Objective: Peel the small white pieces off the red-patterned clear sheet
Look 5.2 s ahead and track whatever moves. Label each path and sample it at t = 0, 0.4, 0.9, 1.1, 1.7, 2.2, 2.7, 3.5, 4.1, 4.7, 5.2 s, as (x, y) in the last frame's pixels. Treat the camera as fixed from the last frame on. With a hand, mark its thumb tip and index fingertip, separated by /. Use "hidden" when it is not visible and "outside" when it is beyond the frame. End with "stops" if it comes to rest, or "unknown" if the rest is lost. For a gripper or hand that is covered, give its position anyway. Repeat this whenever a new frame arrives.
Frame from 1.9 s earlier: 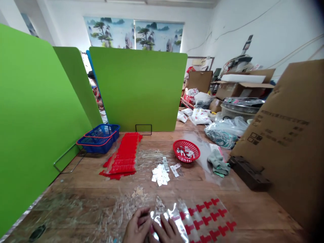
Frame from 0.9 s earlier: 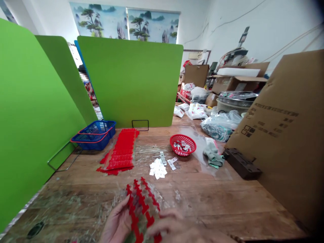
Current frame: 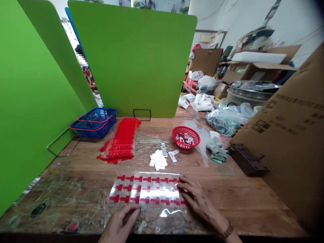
clear sheet with red stickers: (149, 192) (151, 195) (152, 198) stops
small white strip: (175, 152) (175, 152) (175, 152) (175, 155) (176, 164) (171, 192) (177, 201) (186, 179) (185, 178) (185, 179) (172, 194)
red T-shaped sticker: hidden hidden hidden hidden hidden hidden hidden hidden (186, 185) (192, 194) (177, 198)
right hand: (185, 192)/(179, 186) (179, 170)/(175, 168) (160, 163)/(158, 155) (173, 160)/(165, 154) (182, 165)/(180, 165) (176, 196)/(170, 195) (180, 196)/(179, 197) (193, 186)/(191, 187) (192, 188)/(190, 189) (197, 193)/(200, 196) (183, 198)/(185, 202)

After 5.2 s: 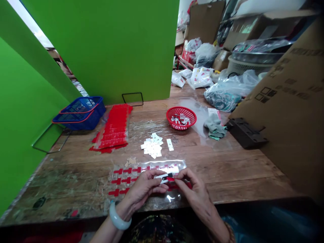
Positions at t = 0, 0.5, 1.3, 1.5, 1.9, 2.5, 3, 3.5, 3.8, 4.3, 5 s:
red T-shaped sticker: (171, 180) (167, 184) (166, 184) (167, 184) (166, 183) (166, 182) (165, 181) (165, 180) (166, 179) (165, 182) hidden
left hand: (165, 180)/(167, 174) (165, 185)/(168, 178) (165, 183)/(168, 178) (167, 182)/(169, 178) (167, 181)/(167, 177) (167, 180)/(166, 176) (165, 181)/(165, 176) (166, 180)/(165, 176) (165, 180)/(164, 176) (165, 179)/(165, 176) (159, 173)/(158, 170)
right hand: (177, 179)/(179, 182) (174, 184)/(174, 187) (174, 184)/(174, 186) (173, 184)/(173, 187) (172, 184)/(172, 186) (173, 179)/(173, 184) (172, 179)/(170, 181) (171, 178)/(171, 179) (174, 171)/(172, 171) (167, 178)/(167, 181) (169, 142)/(171, 142)

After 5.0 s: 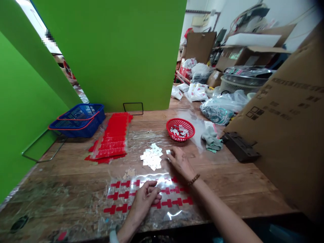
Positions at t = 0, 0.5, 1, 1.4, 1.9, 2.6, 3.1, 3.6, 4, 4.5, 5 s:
small white strip: (169, 154) (170, 171) (171, 194) (176, 186) (178, 180) (177, 179) (177, 179) (178, 181) (169, 188) (160, 195) (161, 196)
red T-shaped sticker: hidden hidden hidden hidden (185, 188) (185, 188) (185, 188) (191, 194) (182, 192) (166, 195) (165, 197)
left hand: (160, 187)/(158, 184) (160, 188)/(158, 184) (175, 197)/(173, 194) (180, 185)/(176, 186) (182, 179)/(180, 180) (183, 179)/(179, 178) (181, 179)/(178, 178) (181, 180)/(180, 178) (168, 187)/(167, 183) (161, 194)/(162, 189) (164, 194)/(165, 191)
right hand: (170, 154)/(171, 153) (174, 157)/(170, 157) (178, 192)/(173, 192) (193, 190)/(188, 187) (191, 189)/(189, 191) (190, 190)/(186, 190) (191, 190)/(186, 191) (199, 196)/(197, 199) (186, 192)/(188, 195) (171, 196)/(173, 199) (171, 196)/(173, 200)

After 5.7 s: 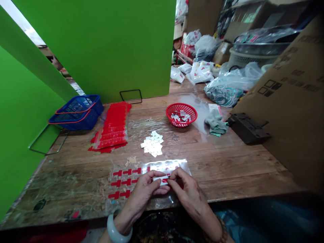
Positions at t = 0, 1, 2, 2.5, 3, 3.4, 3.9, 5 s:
small white strip: (161, 180) (159, 176) (159, 177) (157, 178) (159, 180) (163, 183) (163, 190) (175, 128)
red T-shaped sticker: (165, 181) (164, 176) (165, 177) (164, 177) (165, 180) (168, 182) (166, 188) hidden
left hand: (164, 178)/(166, 175) (164, 175)/(161, 171) (164, 177)/(161, 173) (162, 177)/(159, 173) (163, 179)/(162, 175) (165, 183)/(163, 178) (161, 185)/(163, 186) (162, 191)/(166, 181)
right hand: (172, 180)/(173, 184) (172, 176)/(169, 179) (172, 174)/(170, 170) (177, 171)/(173, 171) (170, 174)/(168, 179) (170, 187)/(168, 178) (170, 190)/(167, 183) (173, 129)/(174, 125)

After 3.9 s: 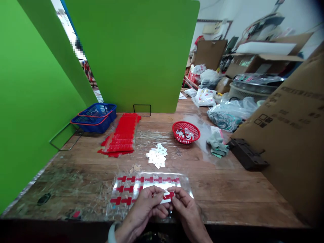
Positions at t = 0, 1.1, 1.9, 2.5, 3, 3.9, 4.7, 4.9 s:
clear sheet with red stickers: (151, 192) (151, 190) (150, 191) (155, 190) (155, 190) (155, 190) (155, 190) (155, 187)
small white strip: (166, 197) (181, 142) hidden hidden hidden hidden hidden hidden
small white strip: hidden hidden (163, 160) (170, 182) (178, 184) (185, 183) stops
left hand: (166, 191)/(167, 194) (163, 202)/(168, 192) (167, 201)/(174, 189) (168, 180)/(171, 183) (181, 184)/(180, 188) (191, 182)/(188, 182) stops
right hand: (173, 198)/(170, 192) (179, 142)/(179, 140) (165, 162)/(164, 159) (178, 186)/(172, 191) (200, 196)/(196, 192) (199, 199)/(196, 200) (200, 199)/(196, 200) (202, 202)/(198, 203)

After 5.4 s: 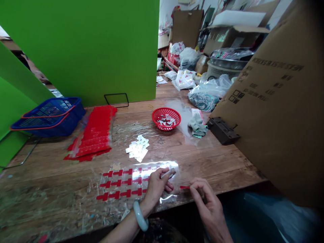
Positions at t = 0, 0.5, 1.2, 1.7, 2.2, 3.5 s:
small white strip: (169, 174) (149, 181) (142, 188) (143, 188) (143, 188) (143, 184)
red T-shaped sticker: (185, 187) (159, 182) (147, 188) (147, 187) (147, 187) (149, 183)
left hand: (174, 172)/(172, 172) (151, 184)/(153, 178) (145, 191)/(149, 180) (146, 192)/(150, 180) (147, 190)/(150, 180) (148, 184)/(148, 179)
right hand: (191, 189)/(191, 192) (165, 181)/(167, 183) (153, 186)/(153, 189) (154, 185)/(154, 189) (153, 185)/(154, 189) (154, 181)/(153, 176)

